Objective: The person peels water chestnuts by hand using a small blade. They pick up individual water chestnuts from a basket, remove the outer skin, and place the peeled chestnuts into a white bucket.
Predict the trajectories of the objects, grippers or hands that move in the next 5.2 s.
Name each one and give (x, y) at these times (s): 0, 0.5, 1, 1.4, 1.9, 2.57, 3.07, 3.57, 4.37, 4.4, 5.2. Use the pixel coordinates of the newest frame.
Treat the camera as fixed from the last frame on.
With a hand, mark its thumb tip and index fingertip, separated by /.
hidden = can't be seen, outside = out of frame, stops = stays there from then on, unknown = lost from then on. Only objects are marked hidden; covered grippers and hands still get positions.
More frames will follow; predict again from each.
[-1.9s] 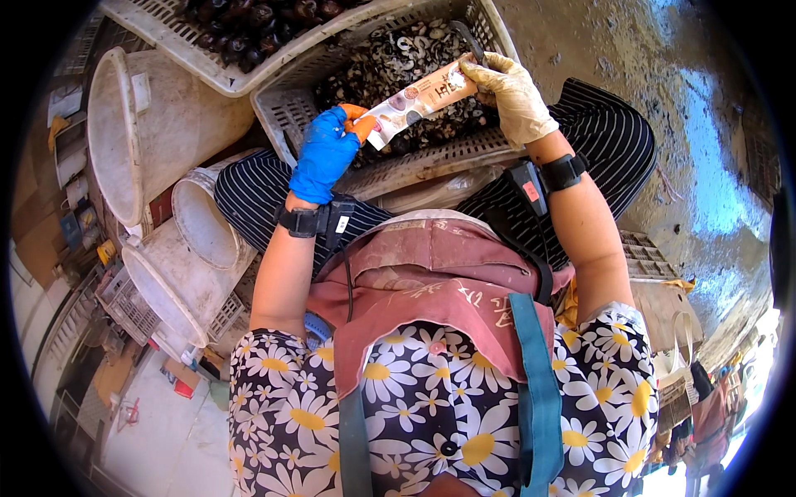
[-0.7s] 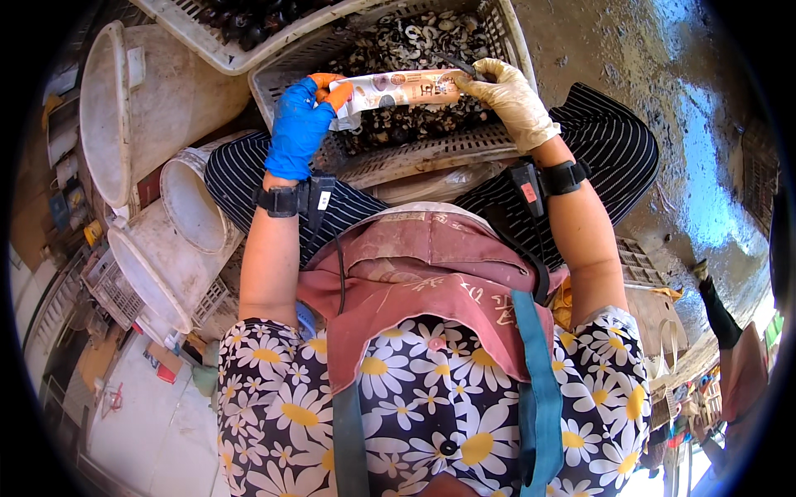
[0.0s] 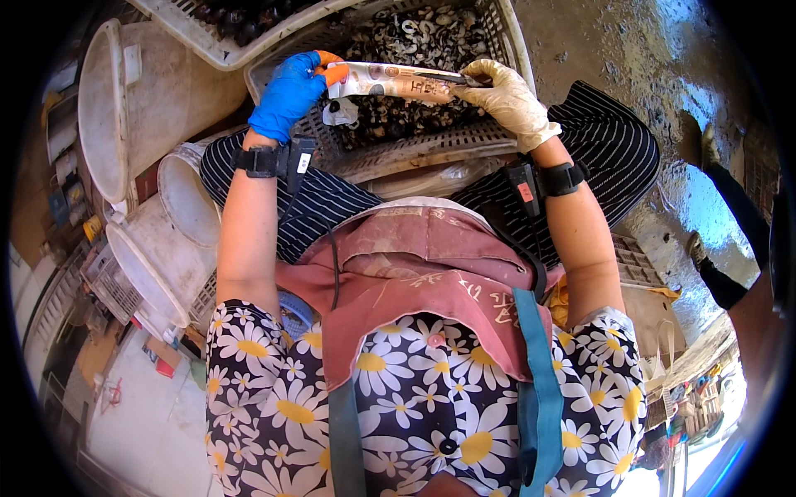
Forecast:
printed snack wrapper: (396, 82) (390, 91) (411, 96) (419, 102) (431, 102) (434, 102) (436, 103) (463, 111) hidden hidden hidden
small metal peeling blade: (448, 78) (442, 75) (438, 71) (436, 69) (436, 62) (433, 57) (434, 56) (440, 56) (470, 41) (468, 40) (382, 79)
left hand: (341, 69)/(339, 63) (347, 69)/(345, 61) (379, 65)/(378, 54) (393, 67)/(391, 52) (399, 59)/(408, 44) (413, 58)/(419, 43) (420, 57)/(423, 43) (450, 55)/(454, 47) outside outside (376, 102)/(372, 65)
right hand: (455, 94)/(464, 76) (455, 90)/(463, 67) (450, 89)/(458, 64) (449, 88)/(459, 65) (450, 81)/(459, 57) (450, 79)/(456, 54) (450, 78)/(456, 56) (458, 76)/(461, 62) (473, 59)/(467, 64) (470, 60)/(465, 66) (413, 85)/(410, 81)

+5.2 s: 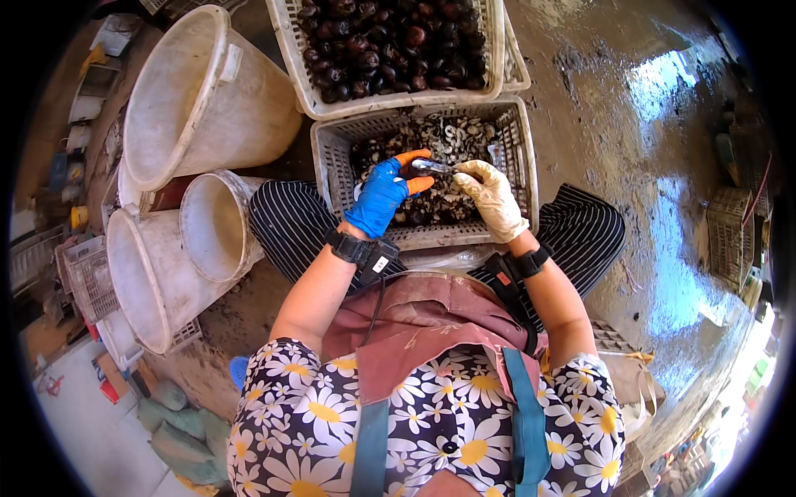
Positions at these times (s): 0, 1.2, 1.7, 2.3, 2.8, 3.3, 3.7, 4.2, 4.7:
small metal peeling blade: (435, 168) (447, 171) (418, 183) (432, 171) (445, 174) (445, 188) (444, 188) (446, 196) (412, 172)
water chestnut: (417, 170) (421, 195) (418, 196) (430, 192) (417, 185) (409, 182) (410, 184) (414, 194) (424, 190)
left hand: (432, 184)/(431, 155) (437, 211)/(432, 188) (437, 207)/(428, 187) (443, 201)/(444, 182) (432, 197)/(429, 172) (422, 193)/(419, 169) (424, 198)/(421, 172) (428, 215)/(433, 189) (436, 199)/(435, 184)
right hand: (458, 177)/(455, 174) (465, 184)/(464, 180) (437, 191)/(434, 191) (445, 187)/(442, 189) (464, 186)/(462, 185) (469, 197)/(468, 191) (467, 198)/(467, 193) (468, 199)/(472, 193) (436, 179)/(440, 177)

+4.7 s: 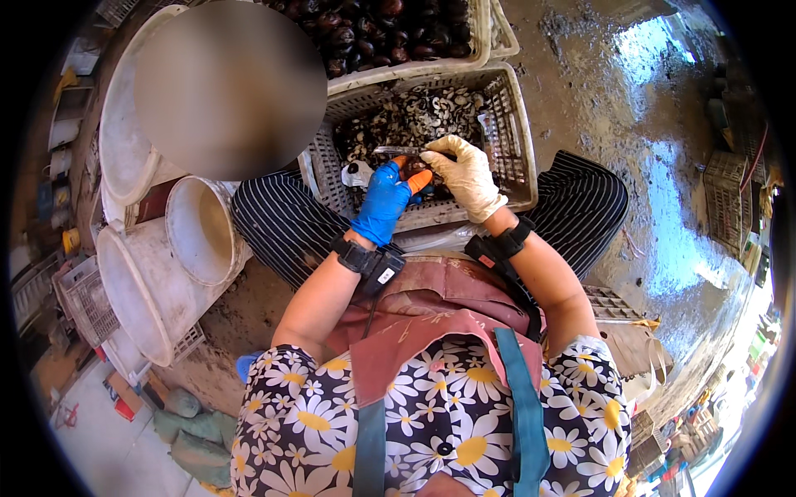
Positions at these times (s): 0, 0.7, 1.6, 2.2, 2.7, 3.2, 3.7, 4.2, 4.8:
small metal peeling blade: (400, 150) (426, 161) (431, 149) (429, 163) (436, 156) (442, 146) (426, 163) (439, 154) (431, 156)
peeled white water chestnut: hidden hidden hidden hidden (397, 184) (397, 196) (407, 202) (398, 200) (394, 200)
left hand: (428, 176)/(425, 161) (416, 172)/(407, 147) (424, 179)/(422, 159) (431, 192)/(421, 173) (435, 195)/(422, 173) (411, 172)/(421, 152) (422, 179)/(432, 167) (413, 176)/(420, 158) (411, 172)/(419, 157)
right hand: (426, 156)/(430, 152) (450, 164)/(455, 159) (451, 160)/(451, 152) (450, 170)/(453, 160) (458, 166)/(462, 156) (462, 158)/(463, 148) (446, 172)/(453, 161) (458, 161)/(460, 155) (447, 165)/(449, 156)

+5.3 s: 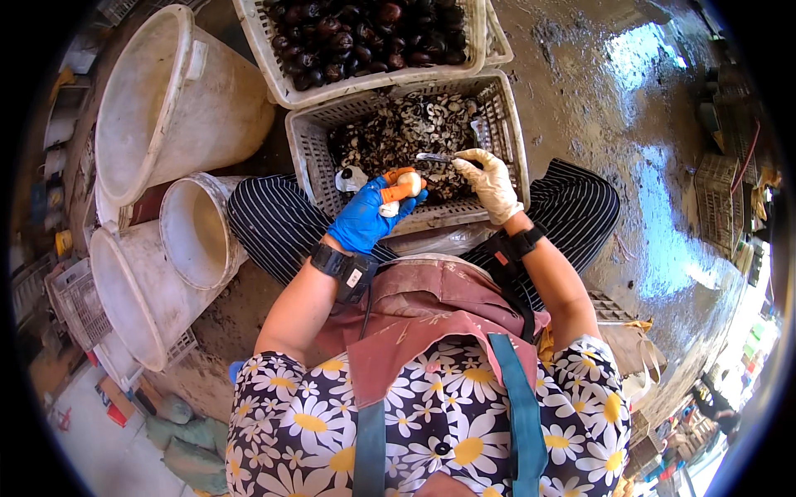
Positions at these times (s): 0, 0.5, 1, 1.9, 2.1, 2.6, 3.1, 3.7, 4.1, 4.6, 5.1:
small metal peeling blade: (437, 158) (422, 164) (415, 171) (433, 151) (414, 170) (438, 160) (435, 165) (435, 159) (429, 164) (439, 157) (427, 164)
left hand: (406, 183)/(415, 170) (410, 186)/(422, 176) (413, 184)/(402, 155) (398, 172)/(415, 162) (401, 175)/(413, 160) (415, 179)/(424, 163) (412, 187)/(424, 166) (408, 185)/(417, 161) (407, 184)/(416, 168) (402, 185)/(412, 171) (417, 188)/(408, 146)
right hand: (455, 165)/(454, 159) (443, 168)/(442, 162) (437, 174)/(436, 166) (453, 164)/(456, 155) (440, 177)/(446, 163) (458, 170)/(462, 157) (452, 173)/(455, 161) (452, 167)/(454, 157) (445, 171)/(445, 161) (456, 166)/(456, 156) (449, 169)/(447, 163)

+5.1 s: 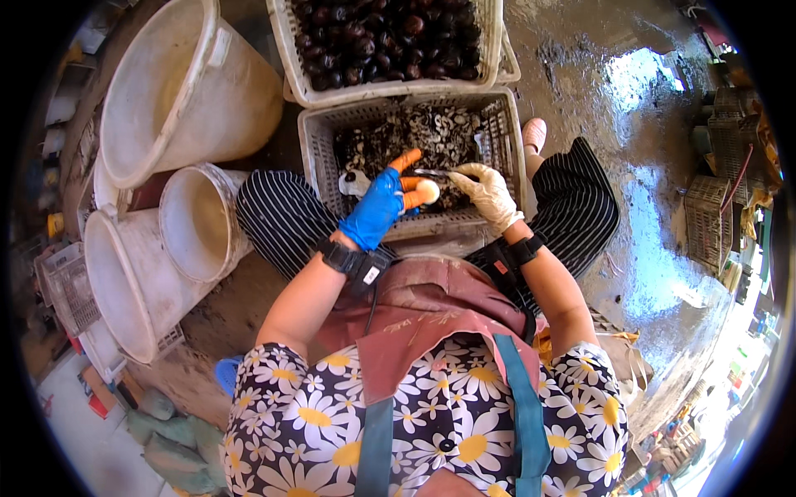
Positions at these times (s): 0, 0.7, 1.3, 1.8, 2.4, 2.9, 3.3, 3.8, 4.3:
small metal peeling blade: (434, 173) (419, 156) (428, 127) (433, 113) (429, 132) (438, 156) (418, 180) (412, 183) (441, 155)
water chestnut: (427, 191) hidden hidden hidden hidden hidden hidden hidden (393, 189)
water chestnut: hidden hidden hidden hidden (402, 135) (416, 164) (420, 173) (415, 173) (413, 176)
left hand: (426, 194)/(419, 154) (397, 74)/(413, 55) (400, 52)/(411, 33) (420, 118)/(445, 103) (406, 151)/(418, 129) (428, 180)/(423, 148) (431, 190)/(426, 163) (425, 195)/(423, 170) (429, 197)/(424, 165)
right hand: (455, 179)/(453, 174) (433, 164)/(434, 161) (439, 143)/(439, 139) (445, 135)/(443, 131) (442, 146)/(439, 147) (459, 167)/(457, 159) (442, 185)/(440, 176) (440, 183)/(438, 175) (456, 168)/(453, 167)

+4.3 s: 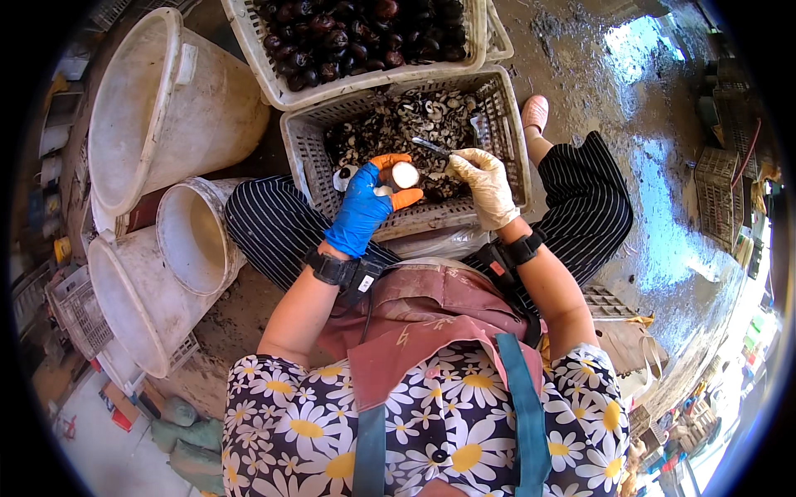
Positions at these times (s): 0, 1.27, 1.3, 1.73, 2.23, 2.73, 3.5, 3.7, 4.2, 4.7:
small metal peeling blade: (433, 148) (420, 172) (421, 174) (403, 165) (412, 170) (442, 154) (405, 175) (427, 156) (437, 160) (421, 168)
water chestnut: (383, 191) (367, 186) (367, 188) (373, 189) (381, 190) (389, 193) (389, 201) (392, 203) (386, 207) (385, 206)
water chestnut: (403, 175) (382, 170) (383, 172) (389, 175) (401, 179) (408, 181) (403, 169) (409, 176) (404, 185) (403, 183)
left hand: (422, 196)/(414, 161) (401, 187)/(391, 155) (400, 191)/(391, 159) (410, 193)/(403, 173) (416, 197)/(408, 169) (422, 200)/(411, 174) (406, 188)/(413, 170) (400, 184)/(409, 170) (396, 183)/(408, 168) (393, 184)/(406, 168)
right hand: (450, 160)/(447, 159) (446, 175)/(449, 169) (447, 176)/(450, 169) (421, 172)/(425, 166) (432, 174)/(434, 166) (449, 164)/(452, 155) (435, 176)/(438, 163) (449, 166)/(450, 159) (447, 168)/(447, 162) (440, 174)/(440, 166)

